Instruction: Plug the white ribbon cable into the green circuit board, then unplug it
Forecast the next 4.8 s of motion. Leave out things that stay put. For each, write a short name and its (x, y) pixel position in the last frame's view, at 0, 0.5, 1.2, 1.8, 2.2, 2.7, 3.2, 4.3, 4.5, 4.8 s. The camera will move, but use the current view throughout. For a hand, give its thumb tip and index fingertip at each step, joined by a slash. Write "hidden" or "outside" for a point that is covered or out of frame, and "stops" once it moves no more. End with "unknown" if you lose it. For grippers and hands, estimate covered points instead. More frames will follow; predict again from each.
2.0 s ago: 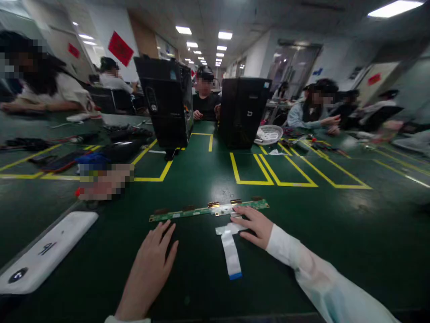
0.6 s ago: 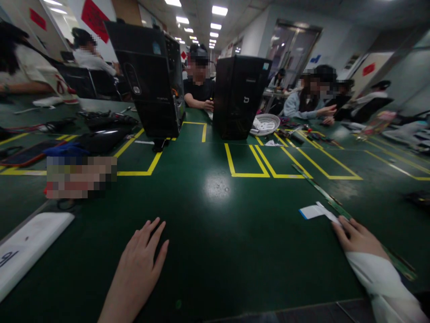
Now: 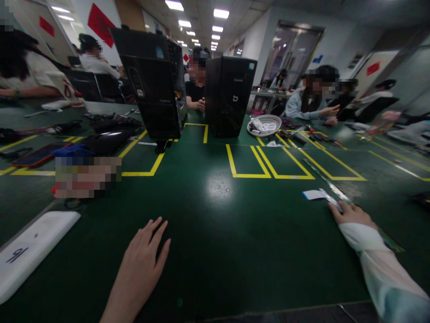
long green circuit board: (337, 192) (340, 194) (340, 194) (340, 194) (340, 194) (341, 195) (316, 195) (302, 197) (280, 197) (244, 199)
white ribbon cable: (319, 195) (310, 201) (211, 229) (178, 261) stops
left hand: (170, 242)/(167, 222) (169, 243)/(166, 222) (169, 241)/(167, 222) (165, 240)/(167, 222) (160, 240)/(165, 222) (163, 240)/(165, 222) stops
right hand: (329, 201)/(335, 203) (321, 203)/(323, 198) (229, 216)/(221, 207) (202, 249)/(193, 229) (257, 193)/(259, 182) (315, 186)/(326, 187) (310, 199)/(312, 193) (332, 203)/(333, 199) (314, 205)/(312, 197) (282, 207)/(278, 195)

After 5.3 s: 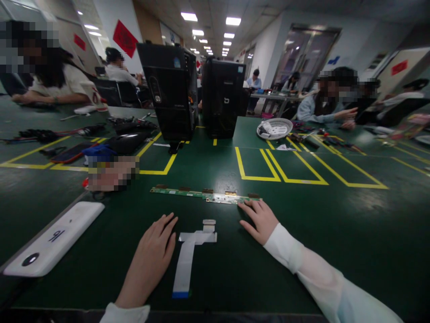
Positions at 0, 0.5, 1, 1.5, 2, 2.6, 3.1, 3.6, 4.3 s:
white ribbon cable: (186, 254) (186, 254) (186, 254) (193, 249) (209, 230) (207, 226) (206, 225) (206, 225) (207, 230)
left hand: (175, 234)/(177, 218) (176, 234)/(177, 218) (175, 234)/(176, 217) (210, 249)/(219, 229) (226, 230)/(228, 211) (230, 231)/(228, 212) (231, 228)/(229, 210) (232, 225)/(229, 210) (217, 209)/(217, 195)
right hand: (240, 220)/(239, 204) (238, 211)/(234, 201) (233, 209)/(230, 199) (234, 211)/(229, 200) (235, 211)/(230, 201) stops

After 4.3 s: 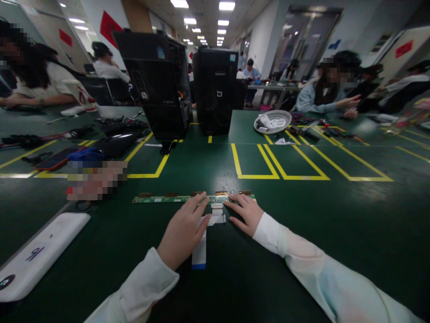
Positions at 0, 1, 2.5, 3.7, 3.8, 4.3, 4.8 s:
long green circuit board: (191, 199) (193, 201) (257, 214) (365, 212) (363, 205) (361, 199) (360, 199)
white ribbon cable: (202, 237) (202, 237) (272, 247) (333, 206) (333, 200) (332, 193) (333, 200)
left hand: (211, 215)/(211, 199) (154, 257)/(154, 236) stops
right hand: (230, 217)/(224, 203) (221, 229)/(215, 210) (298, 249)/(287, 225) (352, 223)/(364, 219) (350, 217)/(363, 216) (344, 207)/(360, 210) (351, 206)/(361, 212)

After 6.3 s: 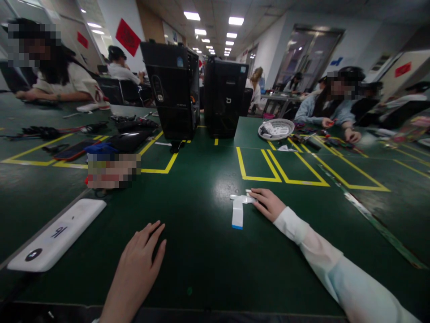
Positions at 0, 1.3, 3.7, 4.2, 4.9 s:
long green circuit board: (355, 201) (355, 201) hidden (243, 200) (205, 199)
white ribbon cable: (239, 208) (182, 257) stops
right hand: (255, 203)/(248, 195) (248, 201)/(248, 186) unknown

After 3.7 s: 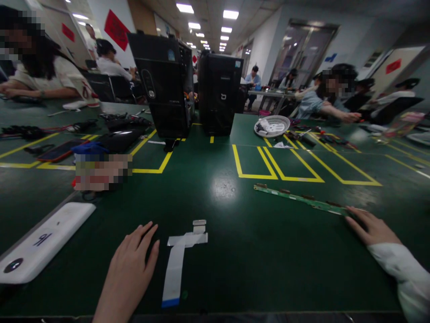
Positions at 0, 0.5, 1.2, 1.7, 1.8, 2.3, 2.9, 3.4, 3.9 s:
long green circuit board: hidden (239, 199) (199, 200) (199, 201) (199, 200) (196, 199) (201, 199) (201, 196) (200, 195)
white ribbon cable: (177, 259) (177, 259) (177, 259) (177, 259) (177, 259) (177, 259) (183, 255) (206, 239) (204, 235)
left hand: (160, 244)/(156, 225) (160, 244)/(156, 226) (160, 245)/(156, 225) (160, 244)/(156, 225) (160, 244)/(156, 225) (161, 243)/(158, 225) (203, 246)/(210, 227) (224, 234)/(224, 215) (223, 232)/(224, 214)

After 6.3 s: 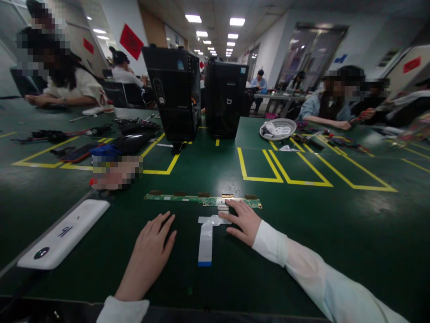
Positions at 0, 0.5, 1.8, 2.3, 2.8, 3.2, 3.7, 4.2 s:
long green circuit board: (202, 199) (219, 204) hidden (356, 203) stops
white ribbon cable: (207, 235) (229, 240) hidden (329, 197) (302, 199) (279, 200) (211, 224) (198, 242)
right hand: (226, 230)/(219, 214) (250, 236)/(240, 219) unknown

